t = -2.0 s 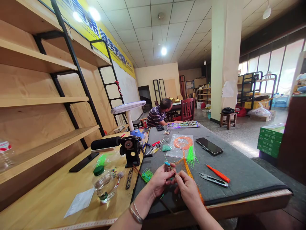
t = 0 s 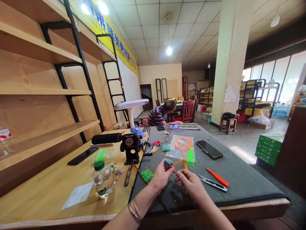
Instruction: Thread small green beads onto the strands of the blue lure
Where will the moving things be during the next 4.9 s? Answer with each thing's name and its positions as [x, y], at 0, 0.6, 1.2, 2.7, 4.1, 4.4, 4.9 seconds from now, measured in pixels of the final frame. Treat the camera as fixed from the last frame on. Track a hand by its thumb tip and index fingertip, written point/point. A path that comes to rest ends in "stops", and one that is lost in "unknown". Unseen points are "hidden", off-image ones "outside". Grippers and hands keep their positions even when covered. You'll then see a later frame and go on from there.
blue beaded lure: [167, 164] [169, 162] [171, 158] [169, 158] [170, 159] [168, 159] [170, 161]
left hand: [177, 168]/[173, 164] [178, 168]/[174, 164] [180, 164]/[176, 160] [176, 163]/[173, 160] [180, 162]/[177, 162] [178, 162]/[175, 163] [177, 163]/[175, 166]
right hand: [177, 172]/[176, 177] [176, 176]/[175, 177] [176, 170]/[177, 175] [175, 173]/[175, 173] [178, 160]/[175, 161] [179, 163]/[182, 156] [178, 165]/[181, 157]

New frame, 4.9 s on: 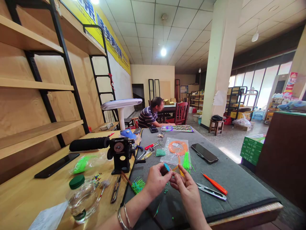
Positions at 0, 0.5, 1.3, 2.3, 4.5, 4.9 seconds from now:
red stick lighter: hidden hidden hidden hidden [242, 229] [186, 180]
right hand: [176, 174]/[177, 163] [175, 174]/[176, 164] [174, 173]/[173, 166] [173, 173]/[172, 166] [225, 220]/[220, 218] [187, 165]/[179, 183]

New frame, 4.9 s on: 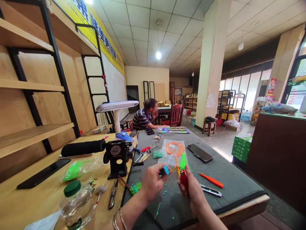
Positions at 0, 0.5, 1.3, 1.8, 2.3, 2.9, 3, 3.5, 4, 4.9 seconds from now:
red stick lighter: [184, 180] [180, 182] [180, 181] [187, 177] [185, 177] [186, 177] [189, 176] [226, 179] [232, 183] [232, 183]
left hand: [170, 172]/[171, 175] [169, 175]/[172, 177] [169, 175]/[172, 178] [172, 174]/[172, 177] [174, 175]/[172, 178] [176, 177]/[173, 178] [176, 177]/[173, 178] [176, 174]/[171, 175] [175, 171]/[169, 174] [170, 174]/[170, 178]
right hand: [185, 165]/[178, 183] [180, 168]/[176, 187] [179, 170]/[176, 187] [179, 174]/[177, 173] [175, 174]/[174, 177] [176, 174]/[181, 184] [179, 174]/[182, 179] [227, 181]/[223, 178] [173, 172]/[170, 172] [170, 167]/[171, 171]

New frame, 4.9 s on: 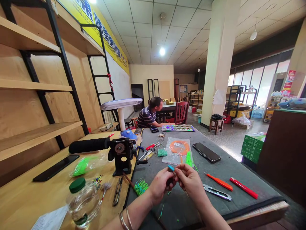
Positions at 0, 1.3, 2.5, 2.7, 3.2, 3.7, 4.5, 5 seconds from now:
blue beaded lure: [171, 169] [169, 168] [170, 168] [171, 169] [167, 172] [165, 165] [162, 162] [165, 166]
left hand: [175, 174]/[175, 179] [177, 169]/[175, 174] [178, 171]/[175, 175] [179, 172]/[176, 177] [179, 173]/[176, 178] [172, 165]/[171, 170] [171, 163]/[169, 165] [175, 169]/[172, 171]
right hand: [175, 167]/[176, 171] [172, 175]/[173, 167] [176, 174]/[176, 165] [176, 174]/[177, 165] [176, 174]/[174, 167] [170, 178]/[173, 184] [176, 177]/[177, 185] [174, 177]/[175, 184]

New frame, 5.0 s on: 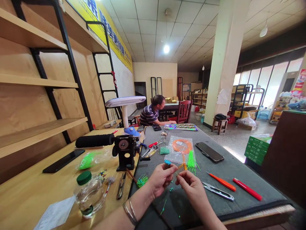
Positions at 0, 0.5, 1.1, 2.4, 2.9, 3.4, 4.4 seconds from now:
blue beaded lure: [167, 164] [169, 165] [165, 162] [172, 177] [172, 184] [169, 168] [168, 167]
left hand: [178, 167]/[175, 169] [179, 168]/[177, 172] [177, 164]/[172, 167] [173, 184]/[177, 184] [172, 190]/[171, 191] [178, 174]/[174, 177] [177, 172]/[173, 175]
right hand: [177, 175]/[178, 181] [176, 172]/[174, 173] [175, 180]/[179, 185] [183, 178]/[185, 184] [183, 179]/[185, 186] [181, 178]/[183, 185] [177, 176]/[177, 183]

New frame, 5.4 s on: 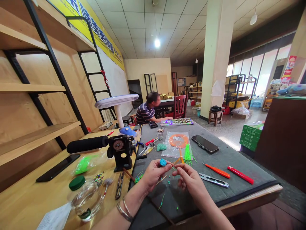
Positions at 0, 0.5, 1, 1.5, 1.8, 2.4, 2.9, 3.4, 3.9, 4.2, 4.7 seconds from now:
blue beaded lure: [163, 163] [164, 163] [167, 166] [170, 169] [170, 169] [171, 171] [171, 170] [162, 160] [170, 168] [167, 165] [170, 169]
right hand: [176, 167]/[174, 168] [174, 167]/[176, 171] [179, 165]/[180, 170] [181, 178]/[182, 181] [181, 180]/[181, 181] [179, 178]/[181, 180] [176, 176]/[178, 179] [181, 171]/[184, 176] [176, 168]/[179, 174] [175, 171]/[177, 174] [180, 174]/[181, 179]

